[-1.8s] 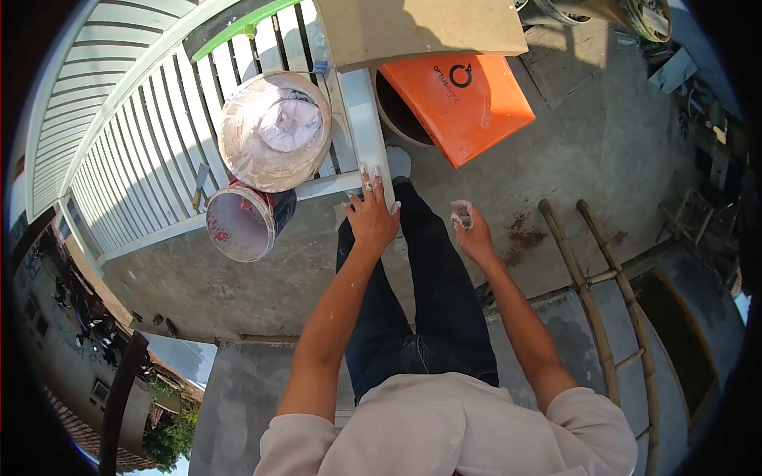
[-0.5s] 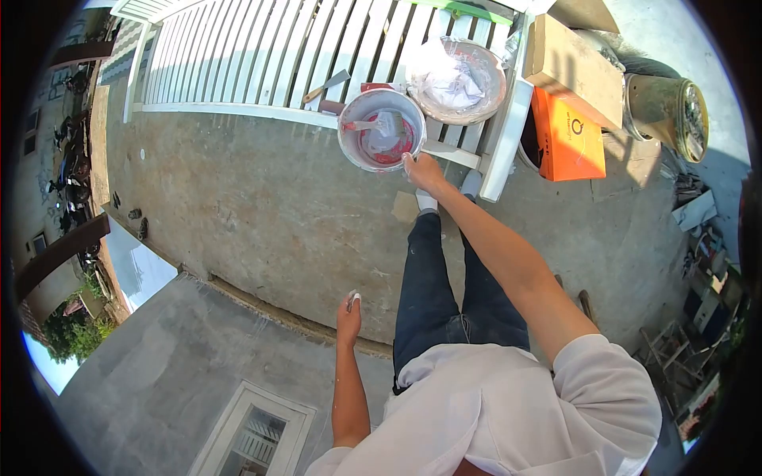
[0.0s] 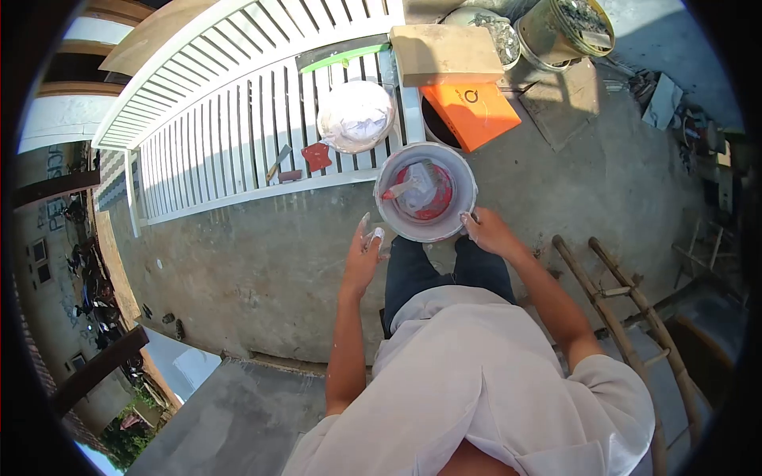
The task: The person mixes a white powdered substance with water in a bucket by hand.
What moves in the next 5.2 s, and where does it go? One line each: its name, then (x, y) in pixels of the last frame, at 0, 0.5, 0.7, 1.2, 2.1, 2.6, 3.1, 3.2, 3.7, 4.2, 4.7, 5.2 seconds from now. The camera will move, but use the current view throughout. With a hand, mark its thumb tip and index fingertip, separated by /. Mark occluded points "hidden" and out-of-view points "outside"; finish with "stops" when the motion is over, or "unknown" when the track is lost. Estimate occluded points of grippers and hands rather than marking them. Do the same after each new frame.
paint-stained plastic bucket with brush: (425, 192) (603, 197) (619, 180) (655, 135) (705, 143) (713, 145) (720, 148) (720, 146) (716, 133) (707, 130) (700, 131) (700, 130)
clear plastic water bottle: hidden hidden hidden (692, 134) (692, 134) (692, 134) (692, 134) (692, 134) (692, 134) (692, 134) (691, 132) (711, 140)
blue bottle cap: hidden hidden hidden hidden (699, 137) (699, 137) (699, 137) (699, 137) (699, 137) (699, 137) (696, 136) (715, 144)
left hand: (378, 236)/(369, 220) (587, 198)/(578, 180) (604, 182)/(596, 170) (650, 129)/(643, 119) (706, 137)/(702, 132) (714, 140)/(711, 136) (721, 144)/(717, 139) (722, 143)/(718, 138) (717, 133)/(712, 126) (707, 129)/(703, 124) (700, 130)/(696, 125) (700, 129)/(696, 124)
right hand: (462, 215)/(466, 225) (616, 252)/(613, 249) (630, 268)/(629, 264) (605, 290)/(600, 292) (697, 233)/(695, 234) (681, 245)/(678, 244) (704, 232)/(701, 233) (714, 228)/(711, 230) (720, 204)/(718, 204) (709, 158)/(708, 160) (696, 135)/(696, 136) (714, 145)/(715, 145)

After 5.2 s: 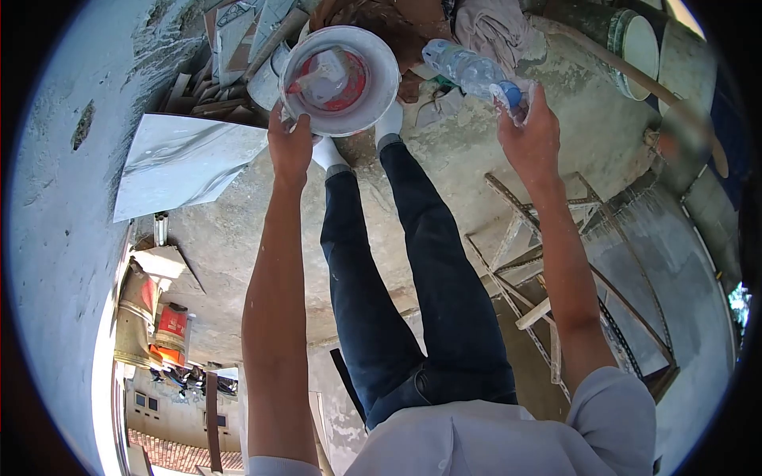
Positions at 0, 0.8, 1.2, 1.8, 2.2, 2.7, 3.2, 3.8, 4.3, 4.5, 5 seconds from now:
paint-stained plastic bucket with brush: (339, 81) (357, 75) stops
clear plastic water bottle: (469, 71) (439, 174) (429, 182) (394, 192) (397, 199) (405, 181) (386, 174) (386, 180) (394, 185) (399, 182) (407, 179)
blue bottle cap: (510, 95) (468, 207) (455, 221) (445, 204) (441, 205) (453, 198) (462, 192) stops
left hand: (307, 115)/(286, 102) (349, 113)/(310, 93) (373, 177)/(350, 132) (398, 205)/(393, 162) (407, 217)/(401, 179) (420, 203)/(408, 169) (414, 192)/(401, 172) (409, 192)/(400, 176) (418, 190)/(408, 176) (424, 188)/(411, 171) (431, 180)/(421, 170)
right hand: (499, 105)/(517, 93) (457, 221)/(477, 202) (439, 239)/(461, 209) (434, 217)/(452, 192) (447, 215)/(439, 192) (467, 191)/(454, 165) (460, 201)/(458, 180) (457, 199)/(459, 180) (456, 201)/(458, 181) (459, 201)/(461, 180) (462, 202)/(464, 177)

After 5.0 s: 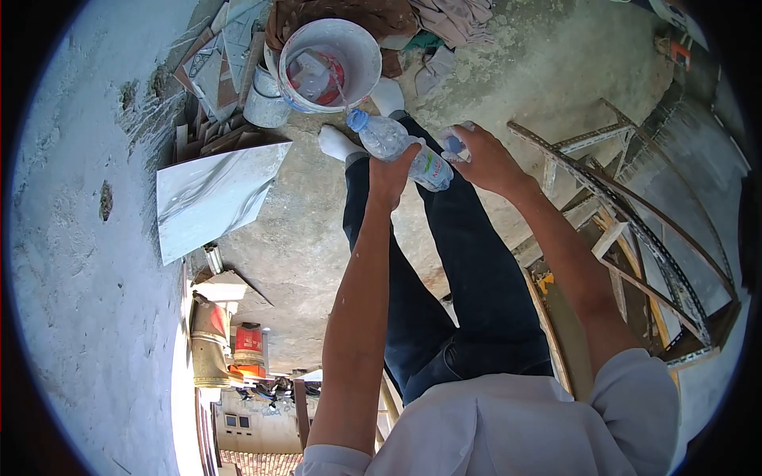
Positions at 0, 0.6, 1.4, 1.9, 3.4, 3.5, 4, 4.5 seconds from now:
clear plastic water bottle: (401, 151) (402, 150) (404, 136) (403, 131) stops
blue bottle cap: (454, 144) (452, 137) (459, 121) (456, 118) (457, 110) (456, 111) (453, 114) (450, 114)
left hand: (418, 146)/(409, 138) (419, 146)/(406, 133) (421, 131)/(413, 123) (422, 125)/(413, 119) (426, 121)/(418, 115) unknown
right hand: (457, 158)/(452, 132) (455, 152)/(447, 123) (459, 132)/(454, 105) (458, 130)/(450, 104) (455, 121)/(452, 93) (454, 122)/(451, 94) (451, 124)/(449, 97) (450, 126)/(446, 100)

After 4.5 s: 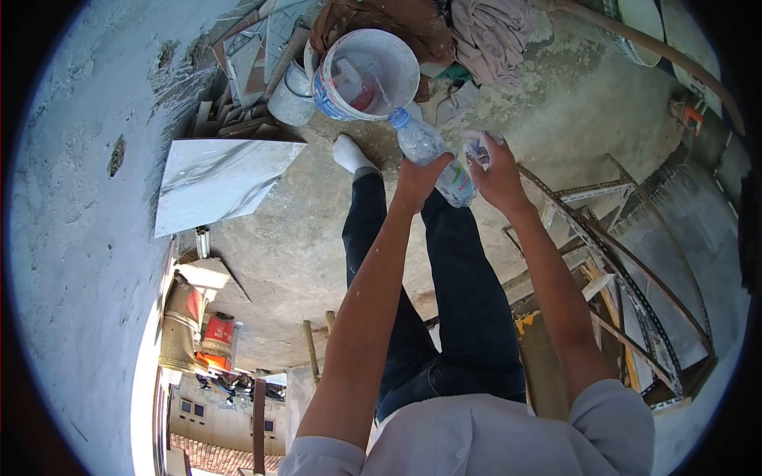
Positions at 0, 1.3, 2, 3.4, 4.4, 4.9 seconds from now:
paint-stained plastic bucket with brush: (367, 75) (367, 75) (367, 75) (352, 110) (323, 125) (348, 105)
clear plastic water bottle: (432, 157) (429, 157) (426, 157) (487, 151) (444, 163) (453, 162)
blue bottle cap: (475, 150) (473, 146) (447, 146) (520, 173) (476, 182) (484, 182)
left hand: (450, 157)/(442, 149) (448, 156)/(440, 149) (436, 172)/(422, 142) (340, 152)/(324, 136) (319, 165)/(303, 149) (338, 144)/(320, 129)
right hand: (473, 161)/(474, 136) (469, 157)/(471, 131) (462, 158)/(450, 138) (513, 181)/(519, 164) (470, 189)/(477, 172) (477, 189)/(485, 172)

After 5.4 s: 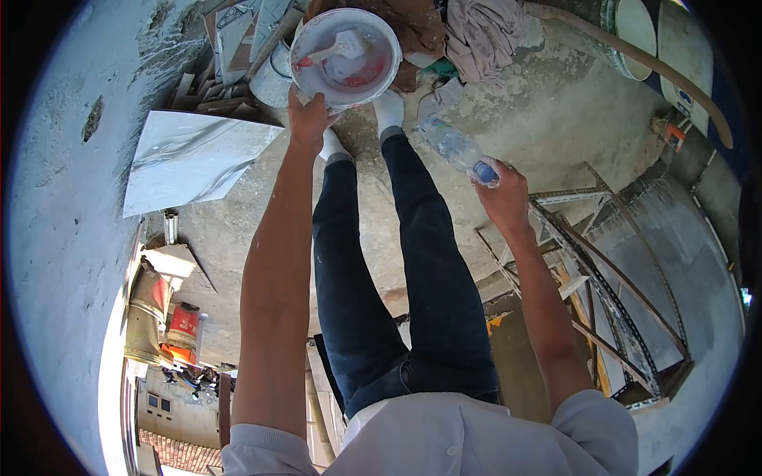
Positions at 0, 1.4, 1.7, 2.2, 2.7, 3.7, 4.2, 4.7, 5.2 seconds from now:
clear plastic water bottle: (456, 148) (417, 152) (393, 174) (356, 175) (356, 172) (366, 177) (364, 177) (368, 179) (375, 178)
blue bottle cap: (485, 173) (444, 179) (419, 189) (438, 155) (438, 175) (391, 177) (385, 175) (394, 173) (400, 175)
left hand: (324, 93)/(305, 79) (357, 154)/(325, 119) (396, 184)/(389, 148) (369, 190)/(359, 168) (370, 178)/(361, 165) (366, 190)/(362, 156) (364, 196)/(365, 162) (370, 197)/(367, 164) (374, 194)/(368, 161)
right hand: (477, 180)/(485, 163) (437, 191)/(447, 169) (416, 205)/(418, 179) (434, 168)/(430, 140) (427, 184)/(433, 162) (399, 190)/(396, 170) (401, 187)/(394, 165) (398, 184)/(406, 163) (394, 185)/(410, 170)

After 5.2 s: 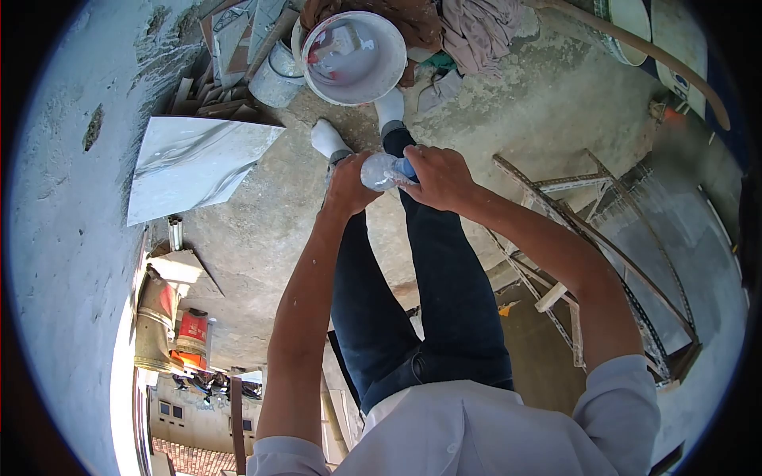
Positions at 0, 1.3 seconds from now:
paint-stained plastic bucket with brush: (354, 58) (311, 136)
clear plastic water bottle: (381, 171) (414, 76)
blue bottle cap: (406, 168) (447, 92)
left hand: (381, 188)/(373, 155) (313, 183)/(289, 175)
right hand: (401, 178)/(415, 162) (436, 101)/(446, 74)

